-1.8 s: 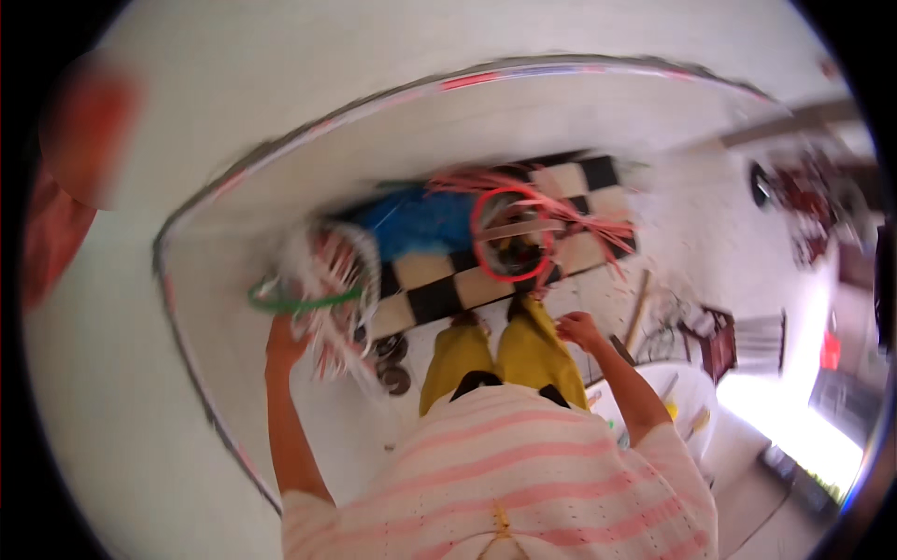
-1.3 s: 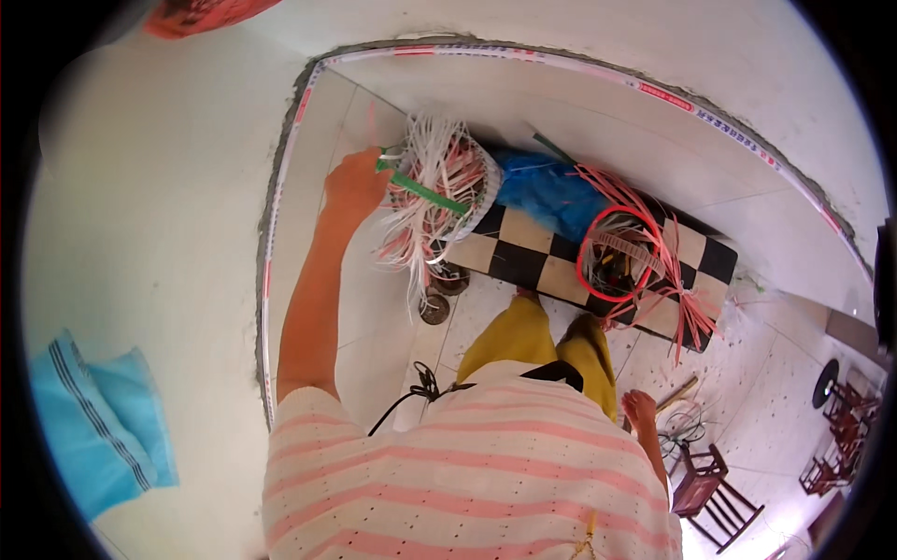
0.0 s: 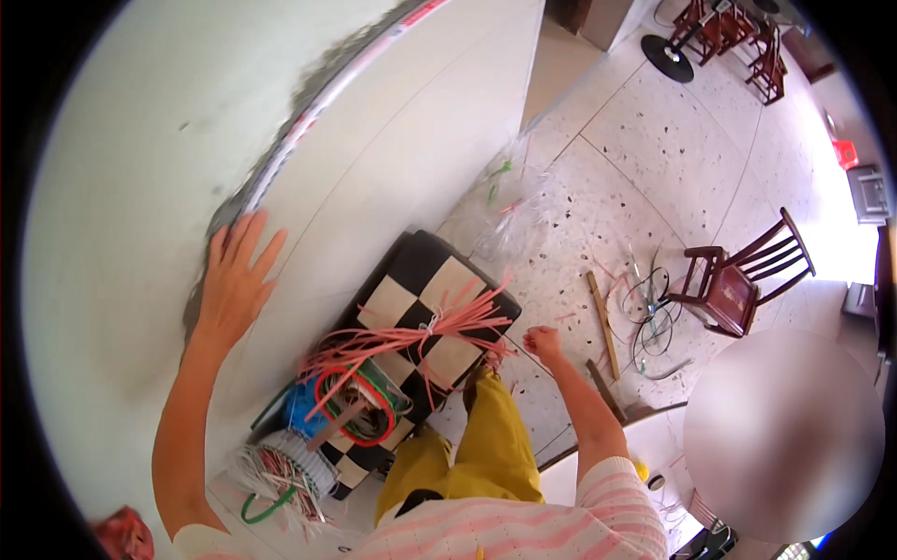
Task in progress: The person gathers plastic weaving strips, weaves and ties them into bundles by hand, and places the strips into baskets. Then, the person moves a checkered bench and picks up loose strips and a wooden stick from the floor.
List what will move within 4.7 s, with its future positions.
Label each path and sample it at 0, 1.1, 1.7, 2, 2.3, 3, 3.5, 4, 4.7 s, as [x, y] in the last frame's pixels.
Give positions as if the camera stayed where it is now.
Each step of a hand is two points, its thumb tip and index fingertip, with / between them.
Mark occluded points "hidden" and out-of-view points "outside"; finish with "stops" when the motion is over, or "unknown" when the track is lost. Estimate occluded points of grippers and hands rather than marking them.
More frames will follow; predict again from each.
white strip bundle with green tie: [510, 203] [517, 196] [535, 190] [556, 196] [414, 369] [292, 515] [337, 508] [309, 513] [195, 515]
small white strip bundle: [280, 490] [280, 490] [280, 490] [280, 490] [280, 490] [280, 490] [291, 482] [294, 548] outside
left hand: [267, 280]/[279, 233] [221, 343]/[206, 313] [271, 309]/[257, 269] [296, 295]/[289, 255] [369, 374]/[335, 310] [342, 533]/[323, 515] [300, 475]/[286, 477] [270, 538]/[272, 536] outside
right hand: [529, 329]/[527, 330] [495, 208]/[508, 206] [534, 214]/[540, 218] [557, 236]/[562, 239] [461, 401]/[460, 393] [321, 495]/[326, 483] [345, 507]/[365, 506] [301, 515]/[298, 485] [195, 502]/[179, 482]

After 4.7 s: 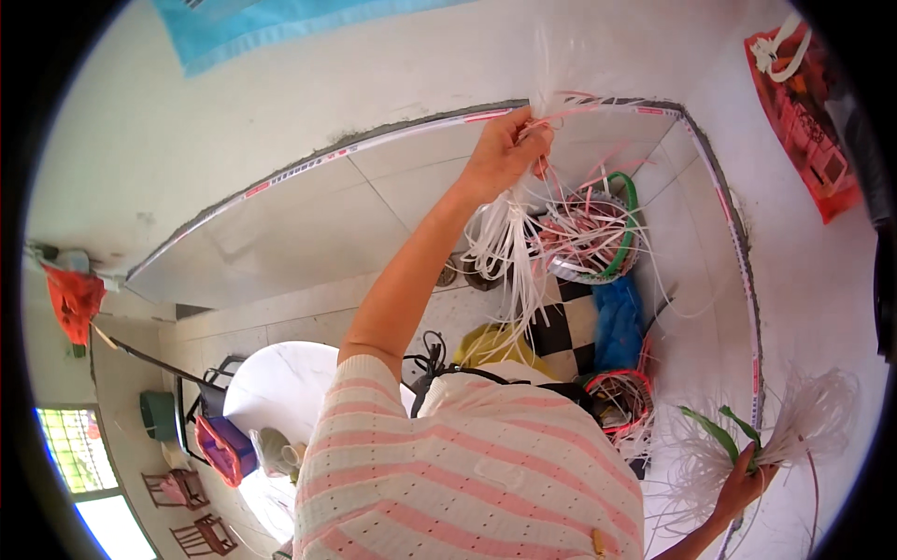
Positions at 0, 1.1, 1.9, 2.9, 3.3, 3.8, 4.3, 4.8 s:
white strip bundle with green tie: [757, 448] [753, 308] [593, 231] [605, 203] [643, 207] [622, 259] [580, 254] [498, 234]
small white strip bundle: [521, 189] [287, 397] hidden hidden hidden hidden hidden hidden
left hand: [551, 136]/[551, 139] [271, 379]/[277, 382] [501, 286]/[477, 211] [644, 178]/[648, 187] [670, 167]/[669, 154] [604, 259]/[638, 227] [540, 290]/[558, 260] [474, 248]/[502, 240]
right hand: [754, 448]/[765, 445] [746, 312]/[761, 302] [591, 221]/[610, 232] [653, 257]/[616, 229] [580, 349]/[562, 317] [639, 298]/[643, 296] [576, 280]/[577, 269] [597, 292]/[600, 287]

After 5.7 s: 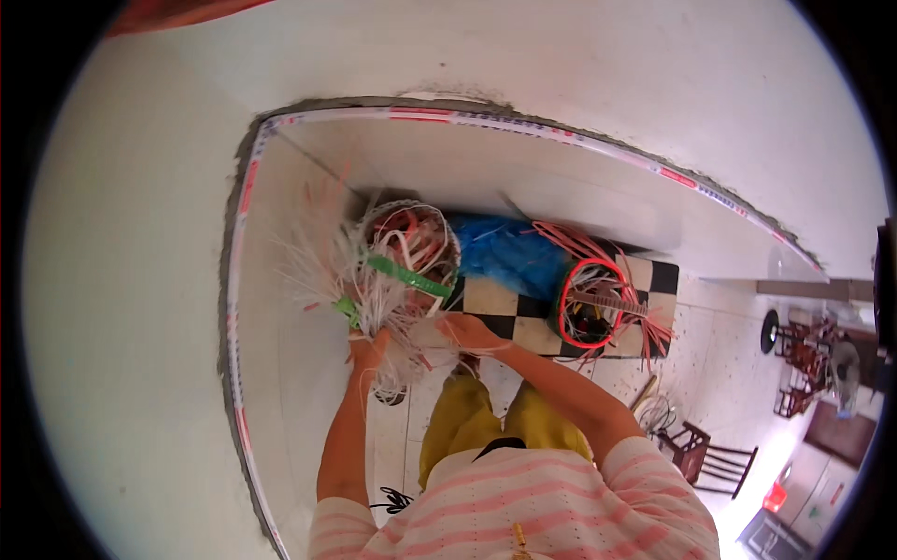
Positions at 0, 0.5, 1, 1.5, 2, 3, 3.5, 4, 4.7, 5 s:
white strip bundle with green tie: [371, 308] [421, 265] [385, 252] [331, 261] [375, 270] stops
pink strip bundle: [617, 277] [617, 277] [617, 277] [617, 277] [655, 301] [784, 380] [662, 430] [406, 370] [348, 222] [373, 220]
left hand: [386, 329]/[369, 310] [424, 283]/[415, 278] [428, 288]/[414, 263] [400, 295]/[369, 259] [371, 286]/[364, 279] [665, 361]/[672, 342] [595, 408]/[604, 382] [462, 395]/[430, 354] [333, 225]/[347, 215] [377, 230]/[372, 220]
right hand: [440, 323]/[440, 328] [550, 411]/[547, 418] [562, 404]/[556, 409] [624, 350]/[620, 352] [632, 307]/[629, 308] [778, 370]/[769, 367] [657, 392]/[662, 379] [408, 287]/[399, 276] [554, 377]/[560, 365] [571, 459]/[571, 458]

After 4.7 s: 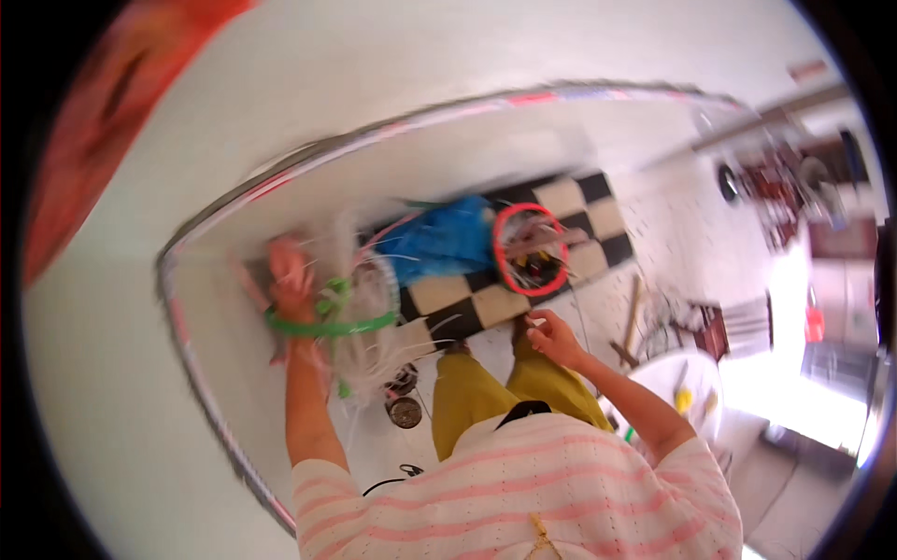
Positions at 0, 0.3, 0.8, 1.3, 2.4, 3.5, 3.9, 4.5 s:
pink strip bundle: [290, 287] [310, 274] [294, 295] [327, 286] [327, 286] [327, 286] hidden hidden
green basket with red rim: [530, 249] [530, 249] [530, 249] [530, 249] [526, 250] [539, 273] stops
checkered bench: [484, 273] [484, 273] [484, 273] [484, 273] [484, 273] [484, 273] [484, 273] [548, 253]
left hand: [280, 296]/[287, 281] [319, 280]/[312, 273] [298, 304]/[294, 299] [299, 324]/[269, 310] [596, 271]/[577, 250] [679, 299]/[669, 299] [644, 278]/[646, 269] [620, 273]/[617, 264]
right hand: [531, 335]/[533, 320] [593, 397]/[593, 396] [598, 375]/[593, 376] [620, 328]/[616, 330] [681, 255]/[677, 256] [653, 193]/[652, 192] [599, 173]/[598, 171] [595, 169]/[595, 176]

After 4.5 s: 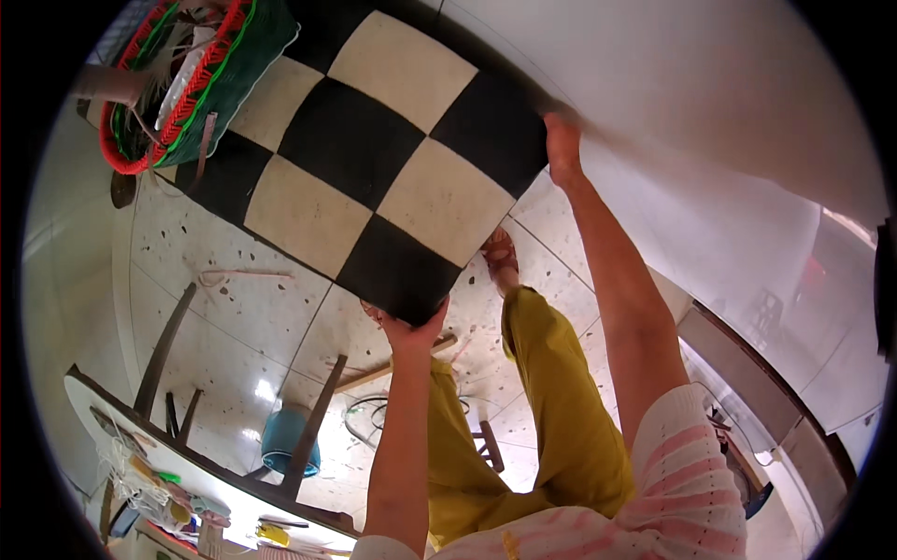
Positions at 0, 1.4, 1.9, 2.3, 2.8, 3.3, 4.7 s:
checkered bench: [336, 147] [320, 184] stops
looped black and green strips: [367, 417] [367, 417] [367, 417] [367, 417] [367, 417] [367, 417] [407, 413]
wooden stick: [378, 370] [378, 370] [378, 370] [378, 370] [378, 370] [378, 370] [394, 415]
long white board: hidden [379, 48] [375, 54] [427, 70] [534, 131] [636, 217] [606, 226]
left hand: [387, 292]/[404, 276] [351, 227]/[313, 210] [352, 233]/[315, 215] [357, 225]/[323, 210] [348, 212]/[313, 196] [459, 397]/[454, 397] [433, 399]/[428, 403]
right hand: [546, 114]/[536, 128] [386, 95]/[377, 77] [407, 98]/[408, 83] [438, 103]/[440, 90] [541, 149]/[532, 142] [672, 307]/[672, 294] [624, 320]/[629, 300]

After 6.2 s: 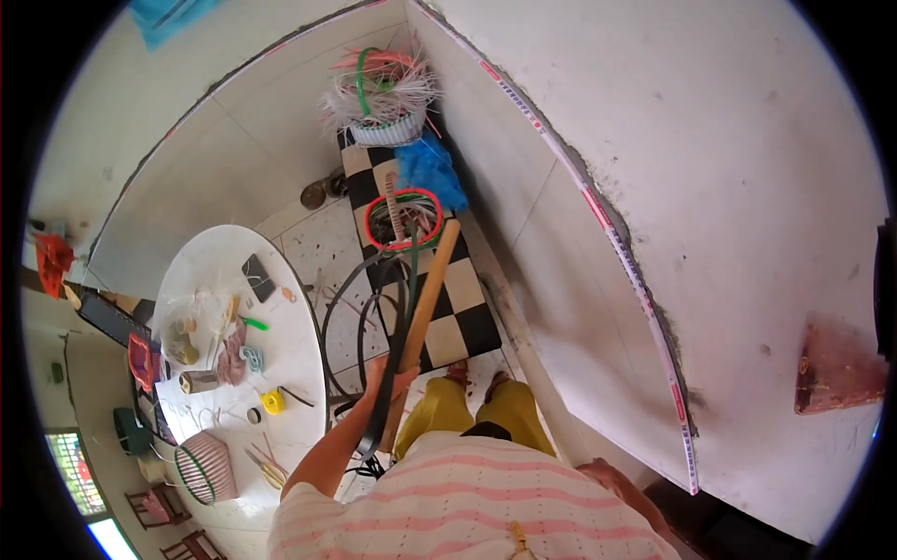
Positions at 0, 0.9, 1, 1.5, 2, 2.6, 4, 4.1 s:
looped black and green strips: [376, 329] [432, 332] [438, 327] [437, 281] [485, 160] stops
wooden stick: [421, 329] [483, 330] [501, 323] [536, 314] [550, 319] [415, 241] hidden hidden
long white board: [554, 406] [542, 352] [536, 300] [536, 300] [536, 300] [527, 361] [537, 363] [546, 369]
left hand: [416, 369]/[409, 359] [499, 305]/[500, 320] [507, 311]/[508, 326] [482, 213]/[481, 217] [446, 279]/[461, 260] [434, 247]/[426, 244] [400, 376]/[398, 370] [394, 390]/[390, 388]
right hand: [573, 472]/[584, 469] [544, 378]/[552, 347] [521, 370]/[527, 331] [527, 327]/[540, 316] [541, 332]/[556, 325] [526, 399]/[546, 383] [550, 414]/[550, 415] [555, 419]/[555, 415]

